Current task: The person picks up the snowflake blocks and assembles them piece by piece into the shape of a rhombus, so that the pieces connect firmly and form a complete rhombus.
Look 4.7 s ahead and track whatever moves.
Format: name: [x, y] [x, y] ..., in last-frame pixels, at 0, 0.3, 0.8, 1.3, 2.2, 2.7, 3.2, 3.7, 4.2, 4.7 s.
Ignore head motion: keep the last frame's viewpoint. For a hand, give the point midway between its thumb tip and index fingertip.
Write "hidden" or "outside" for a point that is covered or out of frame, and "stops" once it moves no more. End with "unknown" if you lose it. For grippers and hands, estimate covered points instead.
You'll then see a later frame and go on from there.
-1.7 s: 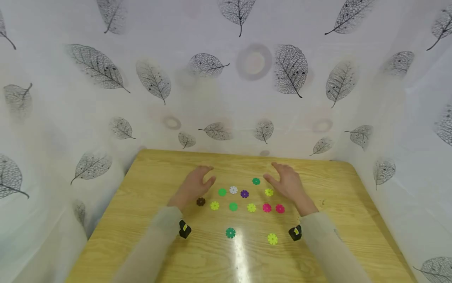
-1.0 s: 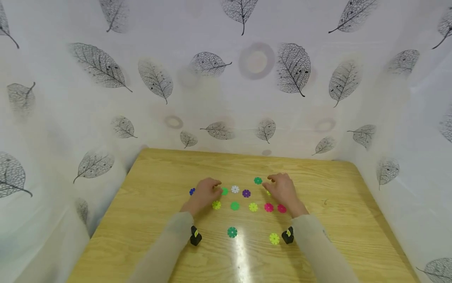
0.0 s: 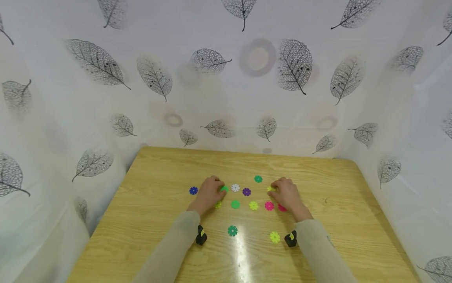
light green snowflake block: [225, 189] [225, 188] [225, 188] [222, 182] [227, 179] [231, 178] [234, 179] [236, 179] stops
yellow snowflake block: [270, 189] [271, 188] [271, 189] [270, 186] [260, 180] [256, 178] [251, 178] [247, 177] [244, 178] [243, 178]
left hand: [225, 189] [225, 189] [226, 189] [221, 181] [226, 179] [230, 179] [234, 178] stops
right hand: [270, 190] [271, 189] [270, 190] [270, 187] [260, 182] [257, 179] [251, 180] [247, 179] stops

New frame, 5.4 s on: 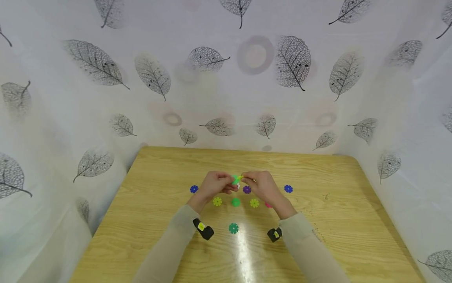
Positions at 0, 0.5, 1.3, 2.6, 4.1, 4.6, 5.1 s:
yellow snowflake block: [254, 203] [254, 203] [254, 203] [255, 203] [245, 181] stops
right hand: [241, 179] [248, 181] [253, 198] [255, 206] [248, 182] [248, 183] [247, 180]

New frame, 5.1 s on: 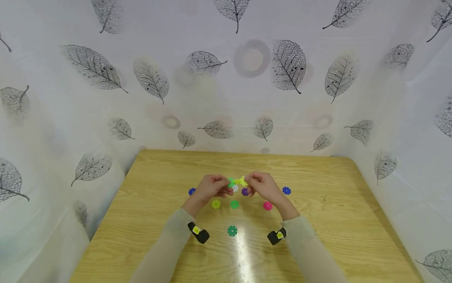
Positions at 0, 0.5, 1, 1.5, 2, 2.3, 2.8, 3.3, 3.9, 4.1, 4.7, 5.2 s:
light green snowflake block: [232, 183] [232, 186] [231, 186] [232, 184] [229, 186] [228, 185] [226, 188] [225, 192] [224, 191] [222, 190] [220, 189] [218, 188]
yellow snowflake block: [237, 182] [237, 184] [236, 184] [237, 183] [235, 185] [234, 184] [233, 186] [231, 189] [230, 189] [228, 188] [225, 185] [224, 185]
yellow snowflake block: [243, 182] [243, 185] [241, 184] [242, 182] [240, 185] [240, 184] [239, 185] [236, 187] [235, 187] [233, 185] [230, 184] [229, 183]
right hand: [245, 181] [244, 186] [243, 185] [243, 182] [241, 185] [243, 184] [241, 185] [238, 187] [239, 187] [247, 187] [264, 197] [264, 203]

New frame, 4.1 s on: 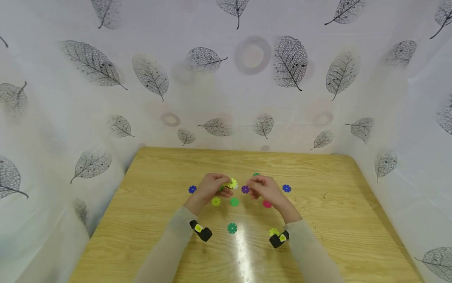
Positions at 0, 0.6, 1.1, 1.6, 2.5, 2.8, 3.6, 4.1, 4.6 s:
pink snowflake block: [267, 204] [267, 204] [267, 202] [267, 201] [256, 184] [251, 182] [244, 181] stops
right hand: [247, 185] [264, 195] [264, 201] [266, 203] [254, 187] [250, 183] [243, 183] stops

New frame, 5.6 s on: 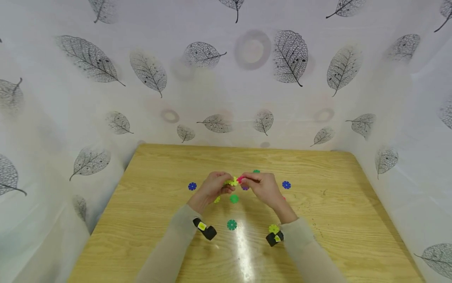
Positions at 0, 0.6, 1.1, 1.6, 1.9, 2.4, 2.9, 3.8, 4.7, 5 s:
right hand: [241, 178] [240, 178] [239, 180] [239, 179] [239, 179] [239, 180] [239, 180] [239, 180] [248, 178] [256, 180]

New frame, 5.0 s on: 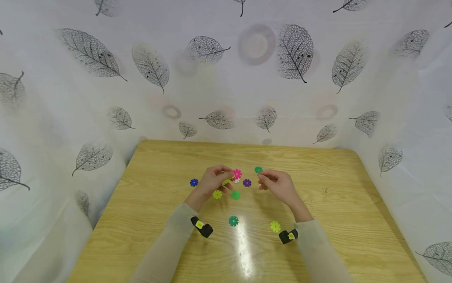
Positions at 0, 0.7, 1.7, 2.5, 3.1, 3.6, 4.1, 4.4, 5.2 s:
pink snowflake block: hidden [283, 196] [282, 195] [263, 177] [254, 173] [248, 172] [245, 172] stops
right hand: [259, 177] [278, 184] [282, 195] [265, 178] [255, 173] [250, 172] [247, 172] stops

